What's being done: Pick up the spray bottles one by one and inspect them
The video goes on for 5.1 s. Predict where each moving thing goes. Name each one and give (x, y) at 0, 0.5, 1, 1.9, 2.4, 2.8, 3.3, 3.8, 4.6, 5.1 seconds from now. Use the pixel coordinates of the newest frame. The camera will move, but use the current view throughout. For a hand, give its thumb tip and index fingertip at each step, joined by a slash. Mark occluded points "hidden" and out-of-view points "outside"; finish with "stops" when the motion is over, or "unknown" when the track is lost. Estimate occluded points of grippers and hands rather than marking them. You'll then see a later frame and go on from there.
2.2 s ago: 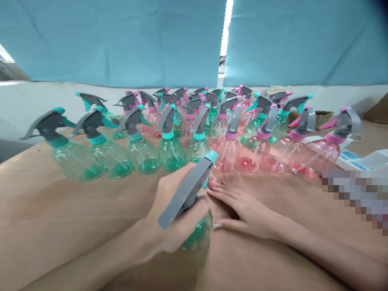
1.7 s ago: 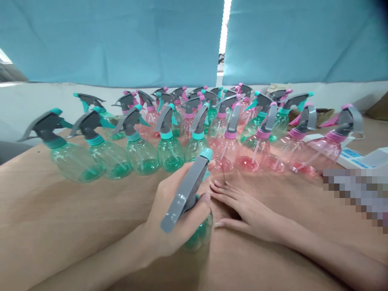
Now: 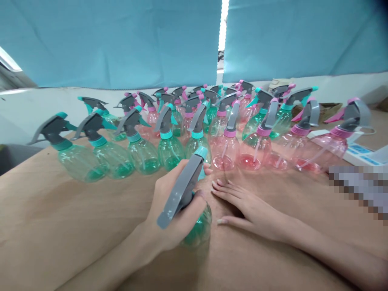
left hand: (200, 190)/(209, 174) (200, 189)/(209, 170) (199, 187)/(208, 164) (199, 186)/(209, 163) (200, 187)/(209, 164) (203, 184)/(210, 172) (200, 184)/(206, 163) (200, 184)/(205, 162) (200, 184)/(204, 161) (200, 185)/(208, 168)

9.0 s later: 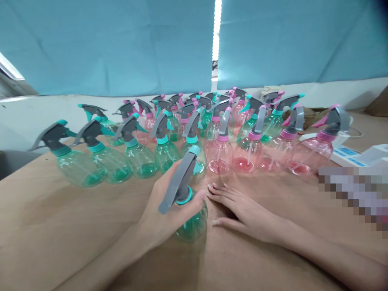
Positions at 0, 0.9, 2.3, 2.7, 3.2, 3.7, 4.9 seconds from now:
green spray bottle with grey trigger head: hidden (123, 228) (31, 179) (31, 177) (44, 174) (44, 163) (44, 163)
green spray bottle with grey trigger head: (73, 158) (73, 158) (73, 158) (73, 158) (73, 172) (76, 170) (141, 199)
right hand: (214, 225)/(206, 196) (190, 205)/(193, 200) (56, 163)/(51, 153) (53, 162)/(41, 140) (53, 164)/(52, 143) (54, 161)/(59, 152) (105, 218)/(125, 154)

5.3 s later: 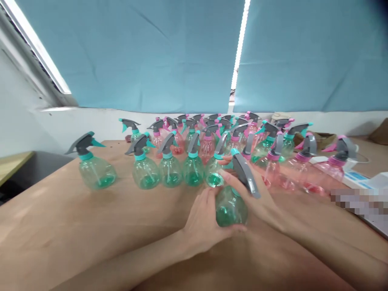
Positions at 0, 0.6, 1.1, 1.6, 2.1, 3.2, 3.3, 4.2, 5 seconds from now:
green spray bottle with grey trigger head: (232, 196) (229, 193) (212, 194) (211, 193) (211, 193) (212, 194) (212, 193) (216, 205) (211, 199)
left hand: (250, 233)/(227, 188) (244, 192)/(233, 154) (224, 183)/(230, 171) (225, 175)/(226, 175) (220, 177)/(224, 179) (222, 180)/(231, 166) (223, 180)/(232, 165) (229, 196)/(230, 189) (223, 187)/(229, 175)
right hand: (221, 173)/(221, 162) (215, 211)/(228, 172) (210, 231)/(211, 186) (224, 215)/(215, 196) (225, 215)/(215, 195) (225, 214)/(215, 195) stops

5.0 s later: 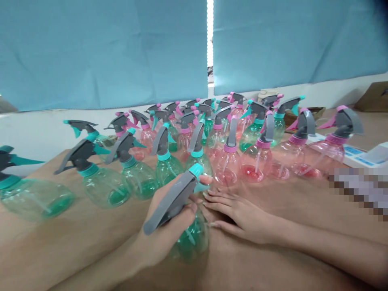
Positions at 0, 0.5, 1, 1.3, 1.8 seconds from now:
left hand: (199, 204)/(207, 184) (198, 207)/(213, 190) (196, 205)/(205, 199) (199, 201)/(208, 181) (200, 201)/(207, 180)

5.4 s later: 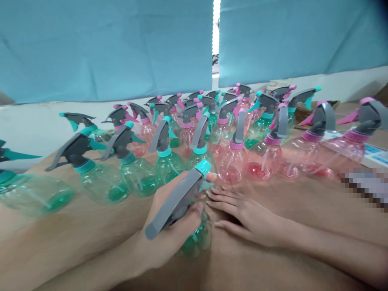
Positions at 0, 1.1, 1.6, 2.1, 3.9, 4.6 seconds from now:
green spray bottle with grey trigger head: (191, 217) hidden (189, 222) (190, 214) (190, 214) (169, 215)

